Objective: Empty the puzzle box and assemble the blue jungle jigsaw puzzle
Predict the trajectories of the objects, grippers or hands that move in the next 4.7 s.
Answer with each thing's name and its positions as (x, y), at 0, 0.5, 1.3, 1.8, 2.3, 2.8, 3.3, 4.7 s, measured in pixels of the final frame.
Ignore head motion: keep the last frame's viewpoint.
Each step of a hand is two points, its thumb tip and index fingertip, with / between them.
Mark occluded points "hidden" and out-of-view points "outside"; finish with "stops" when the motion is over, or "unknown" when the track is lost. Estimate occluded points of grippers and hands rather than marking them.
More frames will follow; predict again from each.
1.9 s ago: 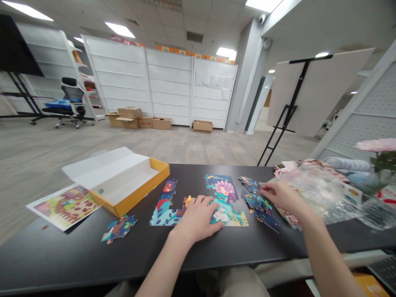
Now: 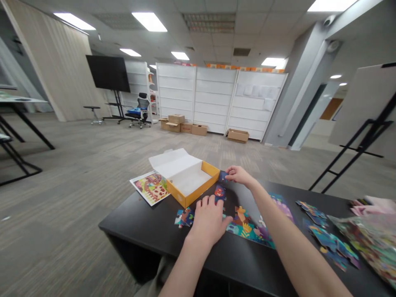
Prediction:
right hand: (224, 179)/(227, 174) (223, 182)/(224, 178) (225, 183)/(220, 180) (225, 184)/(220, 182) (254, 178)/(251, 177) (308, 195)/(311, 201) (300, 205)/(304, 202) (306, 205)/(307, 201)

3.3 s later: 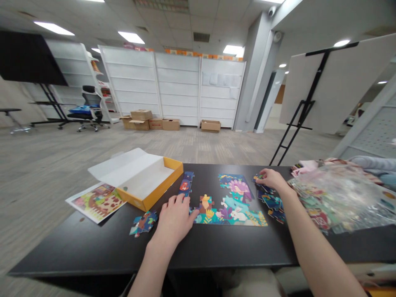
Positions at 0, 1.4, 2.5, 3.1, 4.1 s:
orange and blue puzzle piece: (266, 189) (266, 189) (254, 183) (217, 191) (204, 190)
left hand: (194, 209)/(189, 202) (194, 210)/(189, 202) (187, 205)/(188, 201) (199, 205)/(200, 205) (201, 209)/(201, 209)
right hand: (257, 180)/(260, 176) (261, 179)/(263, 175) (253, 177)/(254, 176) (218, 186)/(218, 180) (205, 193)/(201, 185)

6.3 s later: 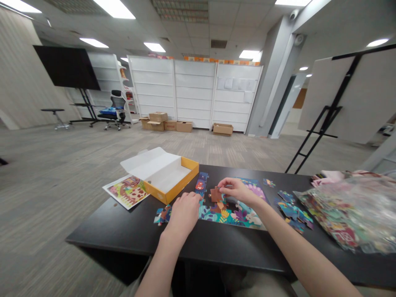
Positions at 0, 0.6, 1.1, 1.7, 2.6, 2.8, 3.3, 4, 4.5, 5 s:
brown puzzle piece: (216, 195) (210, 195) (213, 197) (213, 196) (211, 199) (212, 197) (216, 189) (211, 187) (209, 190) (208, 184)
left hand: (197, 204)/(201, 202) (202, 201)/(205, 195) (211, 186)/(208, 181) (207, 191)/(208, 188) (201, 199)/(205, 196) (201, 197)/(204, 193) (195, 197)/(197, 198) (203, 192)/(204, 183) (200, 189)/(202, 184) (199, 185)/(201, 184)
right hand: (218, 191)/(219, 189) (214, 192)/(215, 190) (211, 199)/(212, 198) (214, 194)/(212, 191) (215, 196)/(215, 196) (215, 194)/(216, 194) (220, 185)/(219, 185) (215, 187)/(218, 188) (222, 186)/(223, 188) (225, 184)/(224, 185)

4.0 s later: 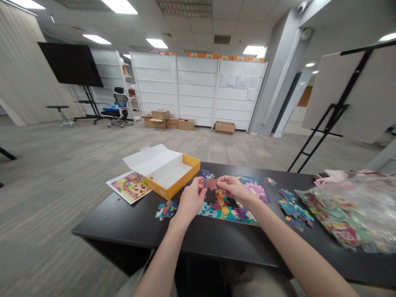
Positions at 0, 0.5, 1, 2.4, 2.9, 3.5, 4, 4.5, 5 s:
left hand: (204, 189)/(205, 180) (201, 186)/(203, 181) (200, 182)/(201, 181) (206, 183)/(210, 182) (215, 184)/(209, 176) (200, 186)/(204, 185) (203, 191)/(205, 189) (193, 193)/(200, 188) (197, 196)/(203, 191)
right hand: (216, 184)/(219, 185) (223, 183)/(224, 185) (226, 181)/(225, 183) (224, 181)/(222, 179) (217, 185)/(220, 186) (219, 186)/(220, 184) (216, 187)/(215, 184) stops

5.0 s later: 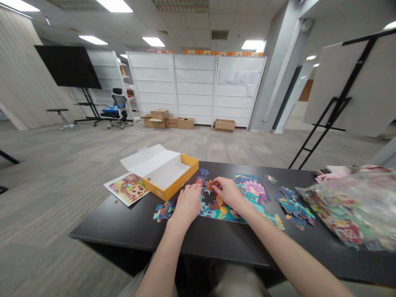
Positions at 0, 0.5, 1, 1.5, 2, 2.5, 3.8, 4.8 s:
brown puzzle piece: (209, 186) (209, 187) (209, 186) (210, 187) (209, 193) (208, 195) (208, 197) (210, 198)
left hand: (195, 196)/(202, 190) (200, 195)/(204, 191) (202, 194)/(203, 190) (195, 193)/(203, 190) (189, 193)/(195, 191) (196, 195)/(198, 194) (198, 199)/(199, 199) (175, 212)/(173, 201)
right hand: (213, 187)/(212, 186) (214, 187)/(212, 185) (214, 186)/(215, 184) (214, 188)/(216, 185) (213, 195)/(215, 189) (214, 197)/(214, 192) (215, 197)/(215, 200) (221, 176)/(222, 181)

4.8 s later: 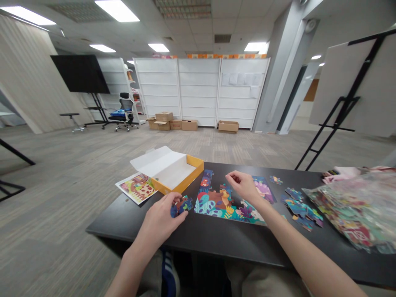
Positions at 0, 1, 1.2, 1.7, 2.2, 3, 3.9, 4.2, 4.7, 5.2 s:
blue patterned puzzle piece: (181, 205) (215, 189) (216, 188) (217, 181) stops
blue and peach puzzle piece: (277, 180) (277, 180) (277, 180) (277, 180) (277, 180) (277, 180) (278, 179) (276, 179) (271, 177) (236, 181)
left hand: (183, 210)/(181, 199) (211, 197)/(211, 187) (208, 198)/(210, 190) (209, 198)/(205, 196) (210, 196)/(206, 194) stops
right hand: (227, 176)/(227, 181) (217, 188)/(220, 187) (218, 191)/(218, 185) (217, 180)/(215, 177) (215, 180)/(214, 177) (214, 183)/(211, 181) (275, 181)/(274, 178) (277, 182)/(275, 179) (273, 176)/(274, 177) (239, 185)/(237, 183)

